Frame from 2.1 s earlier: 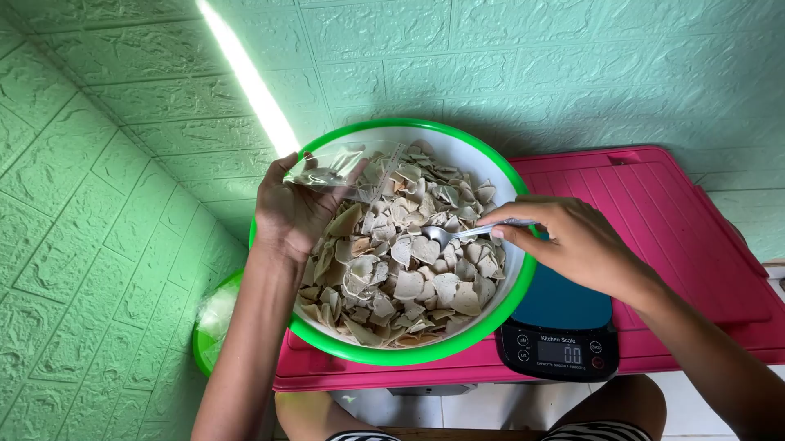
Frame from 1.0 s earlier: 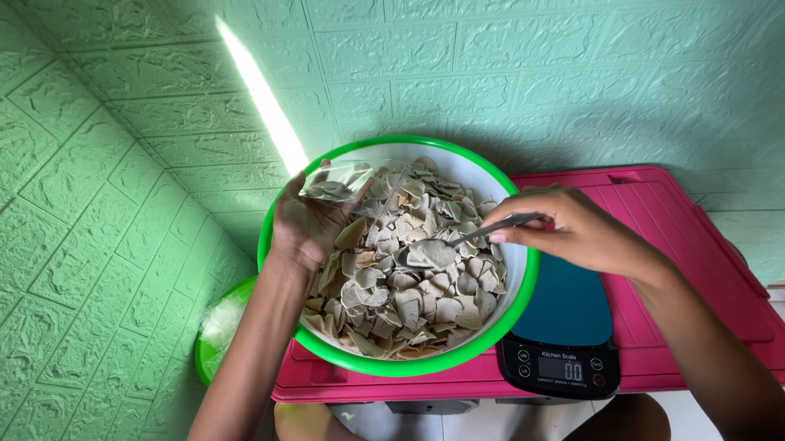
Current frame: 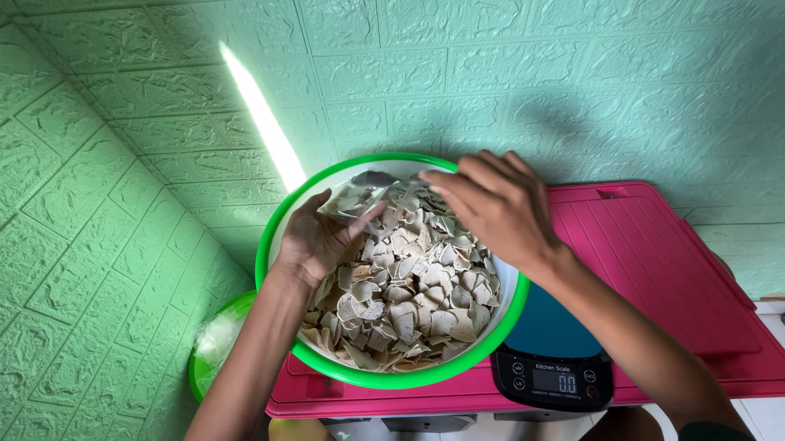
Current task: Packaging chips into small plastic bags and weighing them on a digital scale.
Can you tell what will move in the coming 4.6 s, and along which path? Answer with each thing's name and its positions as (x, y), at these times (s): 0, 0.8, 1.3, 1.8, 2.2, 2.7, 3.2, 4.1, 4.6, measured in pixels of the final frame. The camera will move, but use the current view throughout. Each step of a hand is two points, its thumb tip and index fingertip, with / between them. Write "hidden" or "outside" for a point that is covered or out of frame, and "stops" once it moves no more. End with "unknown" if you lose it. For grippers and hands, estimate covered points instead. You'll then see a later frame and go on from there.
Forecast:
small clear plastic bag of chips: (359, 200) (345, 204) (342, 200) (330, 197) (325, 197) (318, 198) (320, 200) (330, 207) (334, 209)
metal spoon: (411, 181) (515, 260) (518, 268) (520, 260) (493, 281) (498, 281) (485, 290) (466, 269) (459, 268)
left hand: (335, 187)/(357, 187) (318, 193)/(321, 174) (316, 197)/(323, 173) (302, 198)/(307, 181) (297, 197)/(305, 180) (291, 197)/(297, 184) (288, 199)/(294, 186) (303, 199)/(310, 190) (307, 204)/(316, 192)
right hand: (438, 183)/(428, 179) (534, 265)/(519, 260) (535, 270)/(517, 267) (536, 260)/(517, 257) (496, 292)/(480, 293) (498, 293)/(482, 288) (488, 302)/(471, 291) (475, 277)/(464, 265) (465, 278)/(453, 265)

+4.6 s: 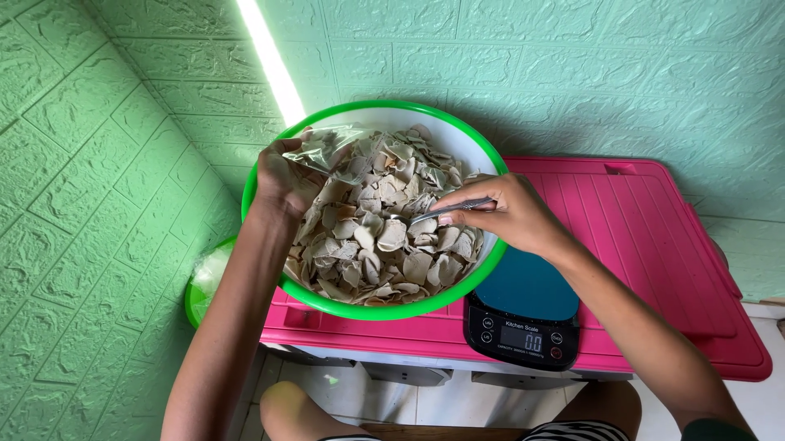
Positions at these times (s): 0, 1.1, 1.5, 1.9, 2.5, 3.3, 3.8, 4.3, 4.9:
small clear plastic bag of chips: (328, 149) (345, 150) (326, 142) (331, 148) (331, 148) (331, 149) (331, 147) (333, 147) (340, 156)
metal spoon: (435, 212) (435, 125) (498, 190) (463, 219) (449, 243) (428, 243) (422, 240) (432, 219) (414, 140)
left hand: (300, 140)/(310, 130) (321, 135)/(333, 139) (309, 133)/(315, 132) (303, 141)/(316, 137) (307, 140)/(323, 132) (294, 135)/(321, 134) (297, 135)/(322, 135) (295, 135)/(325, 134) (315, 137)/(341, 145)
right hand: (439, 222)/(430, 208) (450, 142)/(445, 124) (521, 194)/(504, 183) (480, 222)/(465, 216) (466, 245)/(465, 243) (441, 247)/(433, 243) (427, 243)/(417, 243) (438, 221)/(428, 218) (415, 145)/(415, 139)

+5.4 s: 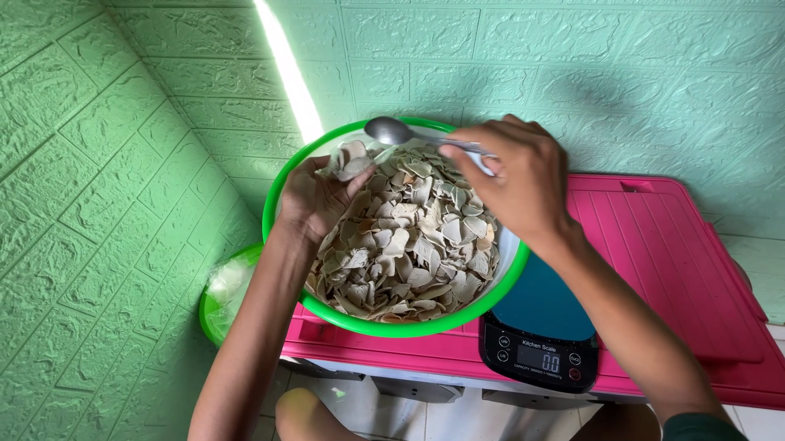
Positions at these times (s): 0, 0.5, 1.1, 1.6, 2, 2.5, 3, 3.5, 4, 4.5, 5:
small clear plastic bag of chips: (352, 162) (335, 135) (361, 158) (373, 184) (373, 185) (366, 185) (368, 185) (371, 171) (347, 149) (360, 168) (364, 174)
metal spoon: (432, 138) (489, 182) (466, 227) (458, 237) (456, 242) (458, 227) (466, 173) (408, 156) (492, 173) (490, 218) (440, 243)
left hand: (331, 157)/(351, 156) (309, 128)/(330, 124) (351, 139)/(358, 150) (369, 157)/(364, 168) (357, 156)/(361, 177) (333, 162)/(341, 187) (339, 161)/(344, 183) (354, 146)/(369, 164) (324, 138)/(339, 138) (344, 154)/(353, 153) (346, 159)/(356, 159)
right hand: (450, 150)/(444, 143) (503, 186)/(504, 189) (484, 225)/(472, 231) (473, 226)/(473, 246) (467, 232)/(491, 250) (471, 217)/(499, 230) (489, 167)/(515, 185) (430, 157)/(421, 158) (505, 173)/(510, 174) (490, 221)/(499, 224) (447, 243)/(463, 252)

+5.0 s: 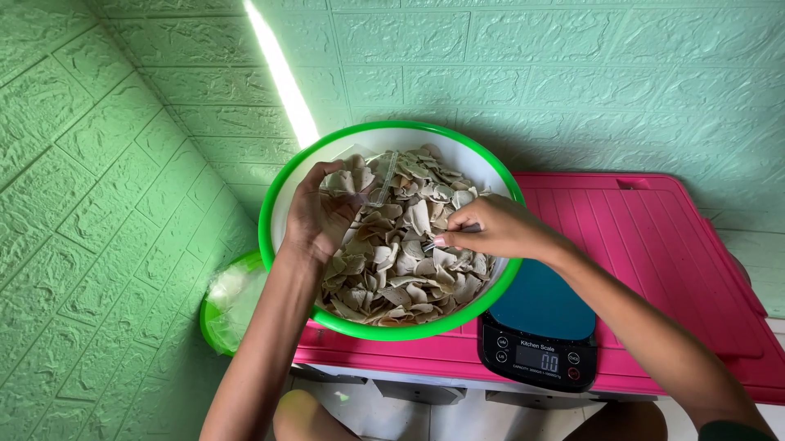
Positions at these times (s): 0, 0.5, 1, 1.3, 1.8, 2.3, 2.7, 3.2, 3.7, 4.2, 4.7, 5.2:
small clear plastic bag of chips: (357, 178) (354, 179) (355, 180) (353, 179) (351, 171) (352, 170) (364, 131) (413, 150) (403, 127) (394, 142) (391, 146) (399, 134)
metal spoon: (434, 244) (431, 231) (453, 188) (432, 156) (460, 147) (439, 218) stops
left hand: (338, 163)/(349, 163) (329, 166)/(344, 168) (326, 157)/(344, 177) (335, 158)/(359, 173) (328, 168)/(341, 175) (328, 168)/(339, 173) (305, 158)/(333, 151) (410, 169)/(398, 148) (400, 128)/(395, 122) (403, 131)/(396, 124) (396, 147)/(380, 120) (404, 148)/(394, 130)
right hand: (441, 243)/(457, 252) (439, 220)/(457, 237) (465, 182)/(484, 202) (442, 153)/(459, 172) (465, 147)/(480, 153) (368, 204)/(361, 182) (408, 90)/(398, 91) (430, 94)/(427, 91) (424, 132)/(425, 87) (402, 160)/(409, 135) (415, 143)/(412, 126) (406, 169)/(403, 161)

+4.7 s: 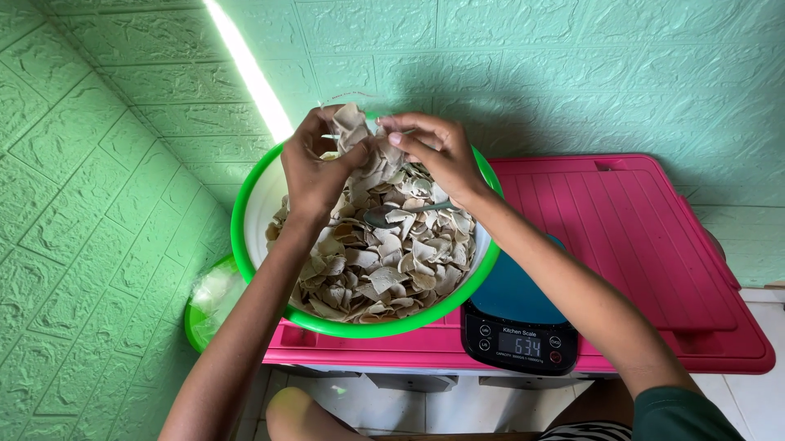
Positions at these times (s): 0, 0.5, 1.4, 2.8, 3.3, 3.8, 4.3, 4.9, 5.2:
small clear plastic bag of chips: (362, 141) (369, 127) (415, 118) (539, 277) (539, 277) (539, 277) (539, 277) (536, 278) (542, 275)
left hand: (367, 141)/(348, 114) (374, 142)/(363, 123) (333, 119)/(324, 62) (357, 138)/(353, 91) (355, 141)/(354, 93) stops
right hand: (386, 136)/(382, 119) (378, 163)/(376, 155) (450, 102)/(447, 93) (529, 234)/(511, 228) (538, 220)/(528, 217) (532, 228)/(530, 227) (527, 242)/(531, 239) (515, 241)/(515, 235) (532, 230)/(526, 237)

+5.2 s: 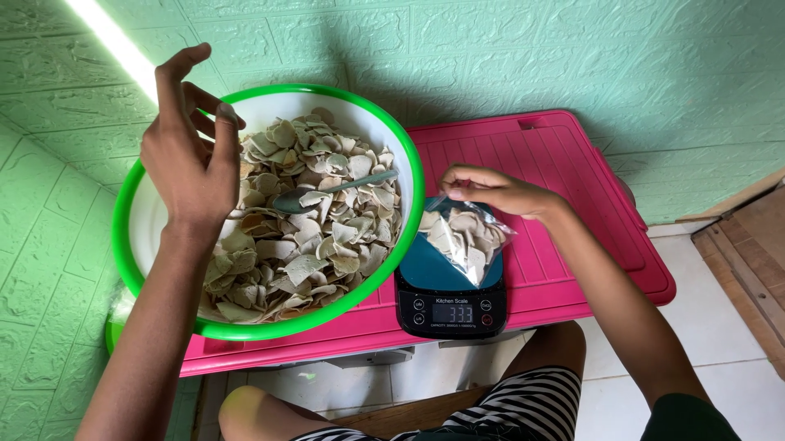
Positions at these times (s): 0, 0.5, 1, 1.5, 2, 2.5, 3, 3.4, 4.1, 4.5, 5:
small clear plastic bag of chips: (464, 238) (475, 178) (273, 98) (242, 103) (225, 113) (225, 113) (231, 117) (236, 114) (241, 120) (238, 116) (221, 106)
metal spoon: (335, 189) (335, 189) (335, 189) (335, 189) (342, 185) (358, 124) (331, 90) (323, 86) (327, 73) (300, 67) (310, 28)
left hand: (220, 115)/(204, 54) (234, 115)/(250, 86) (230, 82)/(296, 115) (220, 95)/(238, 102) (214, 85)/(221, 115) (226, 82)/(231, 120) (232, 107)/(234, 109) (222, 99)/(231, 118) (219, 100)/(239, 111) (228, 105)/(237, 112) (221, 103)/(225, 106)
right hand: (450, 193)/(448, 201) (492, 104)/(480, 113) (333, 46)/(328, 45) (302, 123)/(286, 113) (380, 184)/(381, 178) (379, 90)/(387, 87) (363, 65)/(383, 74) (347, 68)/(372, 79) (339, 43)/(360, 46) (309, 37)/(311, 47) outside/(336, 14)

